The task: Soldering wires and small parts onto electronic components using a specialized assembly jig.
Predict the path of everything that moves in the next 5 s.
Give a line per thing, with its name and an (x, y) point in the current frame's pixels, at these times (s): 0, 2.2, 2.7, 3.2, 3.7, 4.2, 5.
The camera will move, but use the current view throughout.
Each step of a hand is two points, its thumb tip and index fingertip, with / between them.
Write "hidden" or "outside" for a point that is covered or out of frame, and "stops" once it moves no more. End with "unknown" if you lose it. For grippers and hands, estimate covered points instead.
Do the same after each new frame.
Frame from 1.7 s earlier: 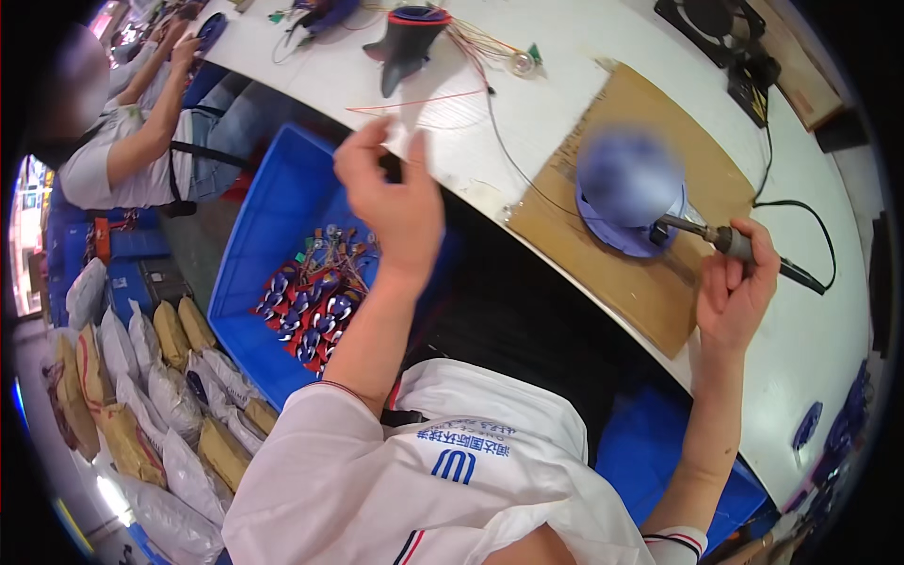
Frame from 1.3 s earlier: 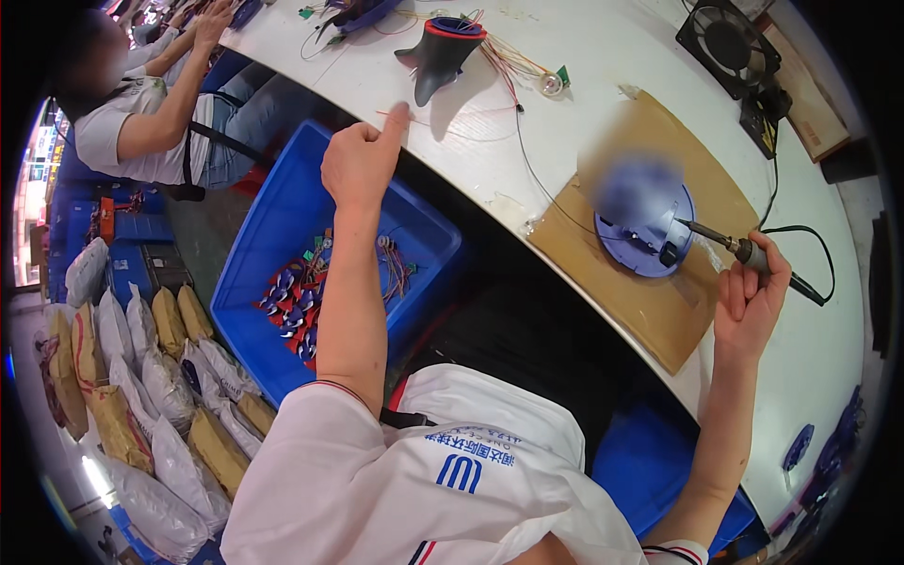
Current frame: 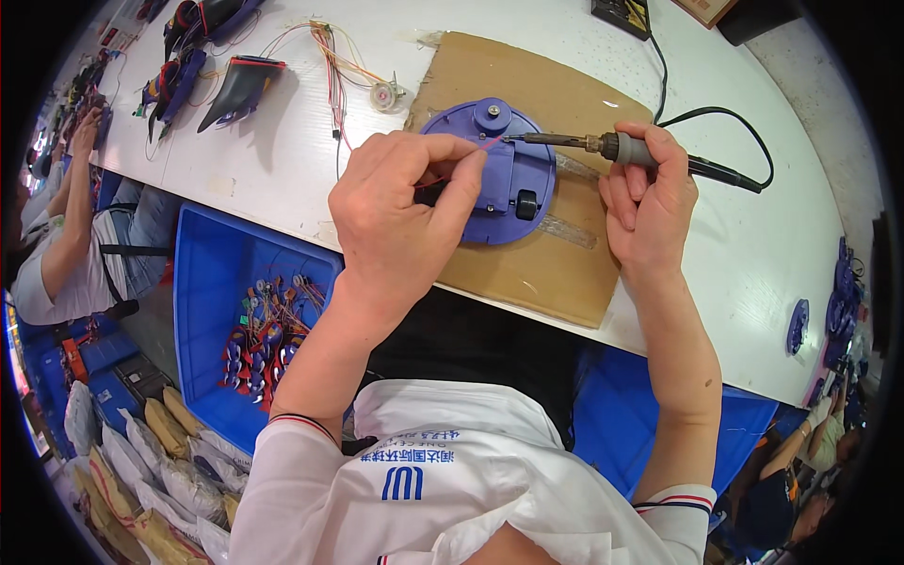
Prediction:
soldering iron: (624, 148) (630, 151) (644, 145) (663, 151) (656, 145) (652, 144) (603, 123)
purple wheeled toy base: (487, 172) (487, 172) (485, 173) (447, 135) (224, 35) stops
black toy shell with red rim: (243, 88) (243, 88) (243, 88) (243, 88) (243, 88) (265, 85) (208, 29)
left hand: (464, 164)/(468, 159) (471, 162)/(471, 166) (494, 184)/(476, 132) (473, 183)/(418, 95) (247, 91)/(204, 80) (323, 92)/(246, 60) (302, 89)/(277, 48)
right hand: (656, 133)/(619, 125) (661, 137)/(623, 124) (673, 134)/(638, 120) (683, 139)/(657, 124) (678, 136)/(655, 121) (673, 134)/(651, 121) (625, 118)/(619, 121)

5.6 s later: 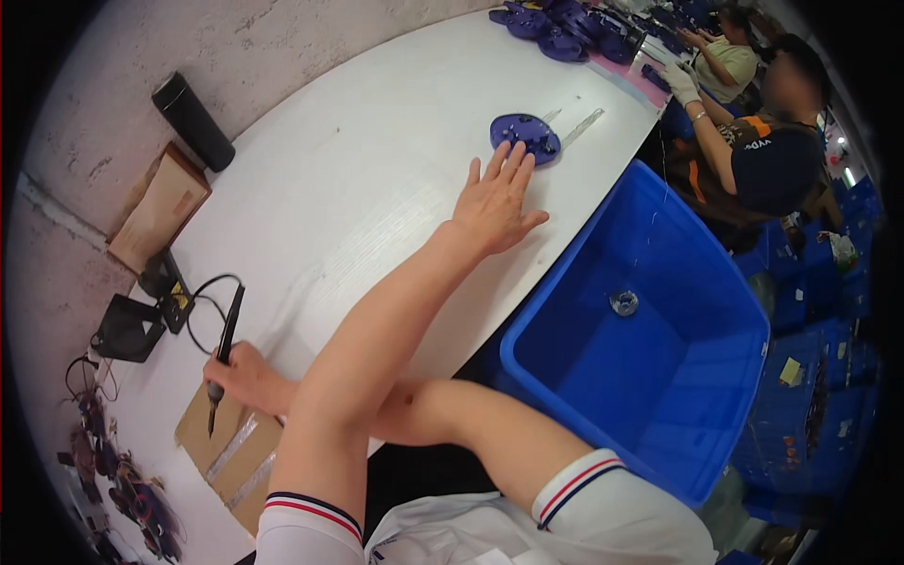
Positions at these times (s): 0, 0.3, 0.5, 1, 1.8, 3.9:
soldering iron: (216, 384) (215, 391) (216, 391) (225, 359) (240, 324) (256, 284)
purple wheeled toy base: (525, 138) (498, 158) (443, 174) (440, 358) (242, 466) (239, 472)
left hand: (539, 215)/(525, 161) (507, 214)/(496, 164) (493, 203)/(434, 155) (465, 391)/(447, 320) (279, 482)/(206, 449) unknown
right hand: (208, 371)/(212, 377) (207, 384)/(215, 386) (209, 376)/(217, 387) (219, 340)/(225, 355) (235, 310)/(228, 319) (253, 270)/(246, 280)

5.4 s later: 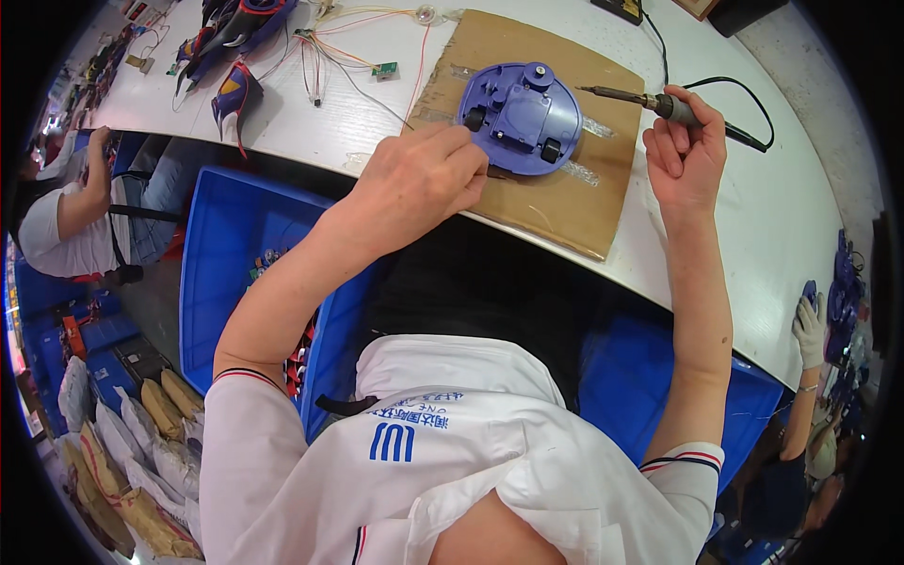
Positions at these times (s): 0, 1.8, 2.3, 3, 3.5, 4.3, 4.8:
soldering iron: (674, 109) hidden (625, 134) (649, 127) (651, 126) (667, 117) (651, 119)
left hand: (468, 172)/(467, 172) (476, 159)/(478, 166) (479, 157)/(479, 165) (397, 124)/(386, 136) (399, 93)/(410, 79) (430, 74)/(434, 57) (518, 108)/(517, 110)

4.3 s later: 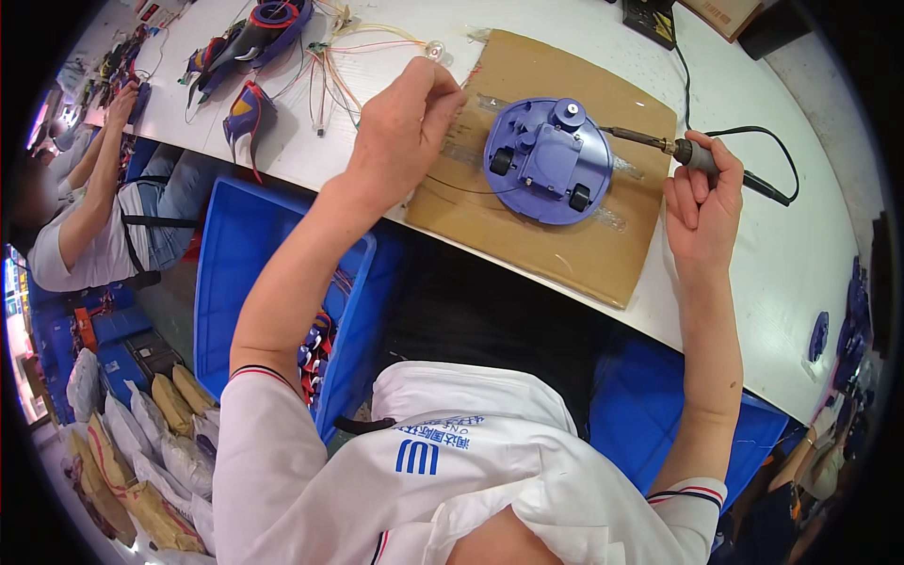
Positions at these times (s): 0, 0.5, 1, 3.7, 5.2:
soldering iron: (696, 155) (679, 156) hidden (681, 158) (677, 157)
wire harness with circuit board: (339, 68) (364, 74) stops
left hand: (452, 103)/(456, 85) (544, 147)/(543, 150) (545, 150)/(546, 158) (556, 149)/(553, 155) (555, 148)/(551, 152)

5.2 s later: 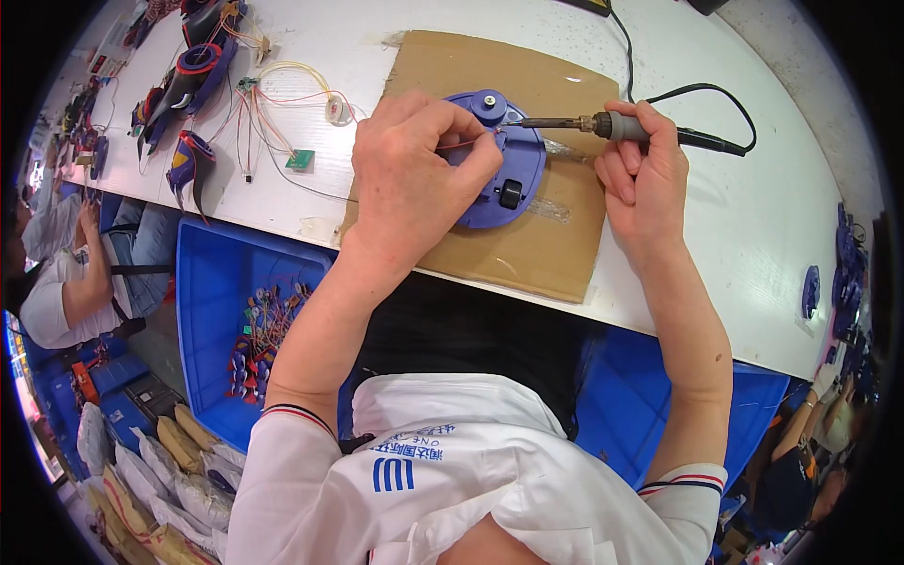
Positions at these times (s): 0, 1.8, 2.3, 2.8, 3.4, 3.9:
soldering iron: (619, 126) hidden hidden hidden (647, 119) (651, 117)
purple wheeled toy base: (482, 160) (482, 160) (482, 160) (482, 160) (462, 113) (334, 124)
wire harness with circuit board: (273, 110) (272, 111) (274, 111) (275, 110) (245, 122) (245, 122)

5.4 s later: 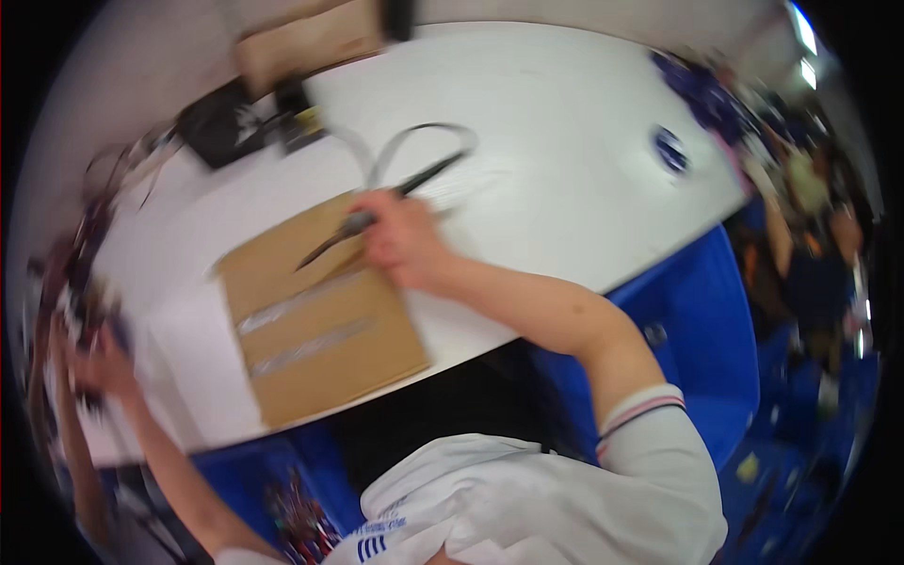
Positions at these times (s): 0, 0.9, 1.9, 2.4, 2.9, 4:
soldering iron: (360, 220) (403, 182) (288, 222) (334, 205) (370, 177) (413, 153)
purple wheeled toy base: (670, 150) (687, 152) (626, 191) (625, 205) (504, 255) (315, 305)
left hand: (104, 315)/(76, 323) (676, 213)/(676, 165) (680, 197)/(676, 145) (630, 241)/(629, 177) (523, 316)/(518, 185) (361, 334)/(275, 287)
right hand: (370, 209)/(365, 212) (516, 271)/(496, 287) (290, 244)/(286, 235) (330, 197)/(329, 213) (385, 160)/(376, 139) (423, 136)/(408, 124)

